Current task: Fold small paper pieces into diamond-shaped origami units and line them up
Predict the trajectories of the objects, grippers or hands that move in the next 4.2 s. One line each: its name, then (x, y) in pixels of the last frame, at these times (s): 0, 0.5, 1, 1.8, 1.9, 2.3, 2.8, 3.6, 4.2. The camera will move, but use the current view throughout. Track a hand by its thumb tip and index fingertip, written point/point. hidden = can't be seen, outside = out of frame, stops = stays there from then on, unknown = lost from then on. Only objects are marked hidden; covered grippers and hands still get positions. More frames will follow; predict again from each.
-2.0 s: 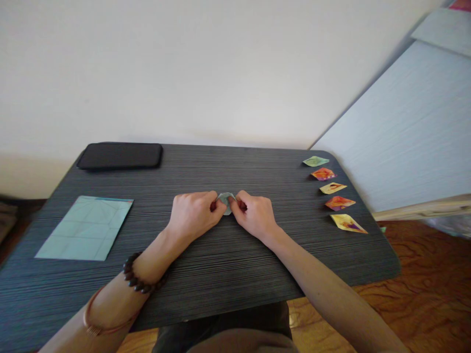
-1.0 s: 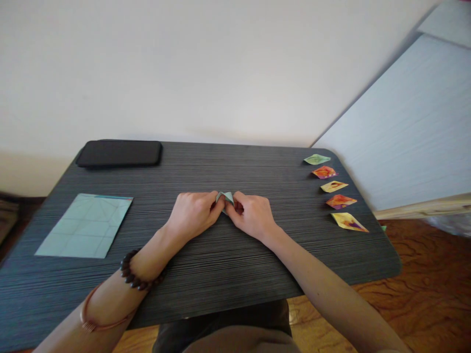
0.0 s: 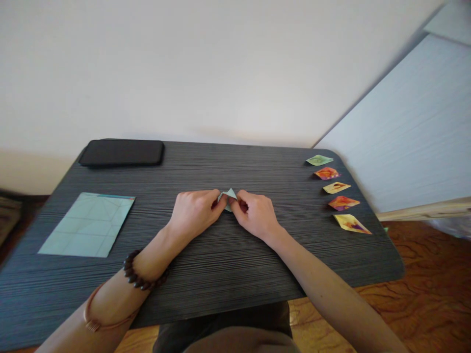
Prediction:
left hand: (223, 197)/(212, 208) (225, 199)/(211, 209) (230, 199)/(216, 209) (233, 204)/(231, 195) (232, 203)/(230, 196) (226, 191)/(226, 202) (231, 201)/(226, 189) (227, 191)/(227, 195) (229, 198)/(229, 203)
right hand: (234, 200)/(239, 210) (232, 205)/(239, 212) (234, 201)/(240, 211) (237, 195)/(236, 194) (237, 195)/(237, 196) (237, 195)/(237, 197) (237, 193)/(237, 196) (234, 200)/(237, 202) (236, 196)/(237, 202)

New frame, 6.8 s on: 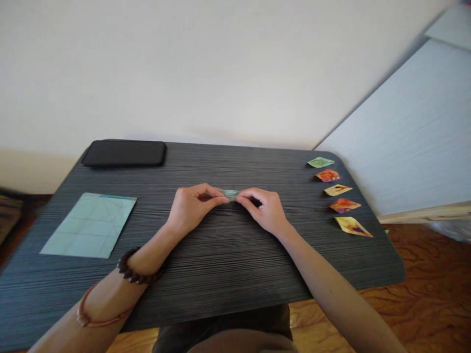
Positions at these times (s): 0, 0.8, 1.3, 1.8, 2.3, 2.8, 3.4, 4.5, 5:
left hand: (227, 199)/(221, 199) (220, 206)/(223, 206) (224, 208)/(222, 197) (220, 203)/(223, 198) (220, 203)/(223, 199) (219, 203)/(223, 203) (220, 202)/(220, 198) (221, 202)/(228, 198) (218, 204)/(233, 204)

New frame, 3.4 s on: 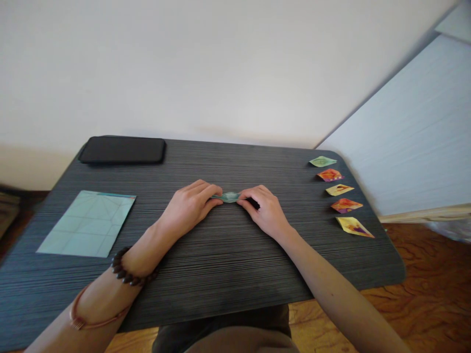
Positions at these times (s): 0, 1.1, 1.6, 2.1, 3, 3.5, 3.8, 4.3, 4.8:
left hand: (220, 201)/(220, 197) (222, 201)/(228, 197) (218, 203)/(233, 203) (227, 204)/(227, 202) (221, 202)/(213, 202) (227, 212)/(230, 202) (221, 200)/(224, 199) stops

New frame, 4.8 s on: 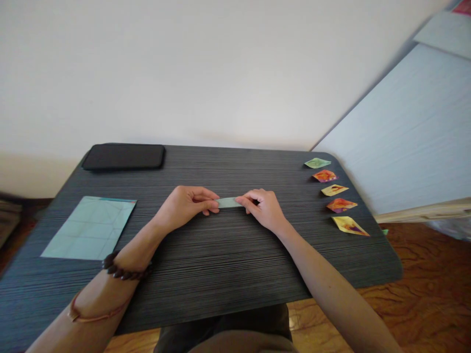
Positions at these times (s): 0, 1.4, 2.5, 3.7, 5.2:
right hand: (237, 200)/(241, 208) (239, 201)/(238, 211) (237, 206)/(234, 212) (239, 201)/(238, 199) (238, 205)/(233, 203)

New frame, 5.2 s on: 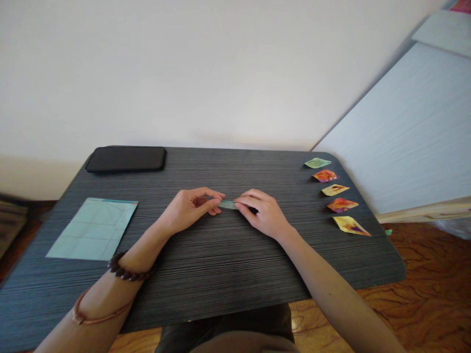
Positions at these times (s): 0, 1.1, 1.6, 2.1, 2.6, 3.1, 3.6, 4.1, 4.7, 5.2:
left hand: (220, 202)/(222, 200) (220, 208)/(225, 204) (224, 209)/(225, 207) (223, 210)/(220, 213) (224, 211)/(223, 214) (224, 211)/(225, 211) (216, 211)/(217, 211) (214, 207)/(216, 210) (214, 205)/(217, 209) (210, 205)/(211, 206)

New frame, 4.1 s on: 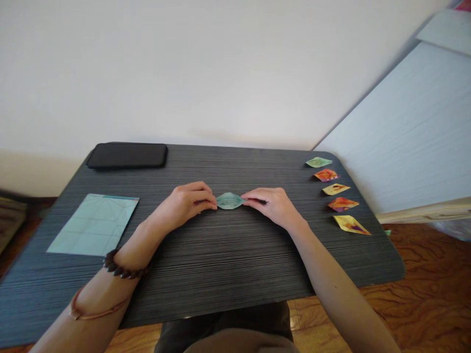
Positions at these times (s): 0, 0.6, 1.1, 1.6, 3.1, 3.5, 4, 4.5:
teal origami boat: (230, 201) (227, 202) (228, 200) (231, 199) (348, 236) (358, 247) stops
pale blue-green paper sheet with fold lines: (95, 225) (95, 225) (95, 225) (95, 225) (95, 225) (95, 225) (89, 215) (104, 202)
left hand: (215, 204)/(217, 208) (215, 202)/(218, 207) (212, 202)/(212, 203) (213, 194)/(213, 193) (227, 205)/(231, 195) (180, 214)/(170, 191) (138, 212)/(137, 203) (125, 209)/(124, 203)
right hand: (246, 203)/(240, 200) (243, 203)/(236, 202) (247, 203)/(241, 200) (247, 190)/(245, 196) (391, 259)/(380, 243) (372, 248)/(373, 235) (259, 214)/(252, 207) (249, 207)/(244, 198)

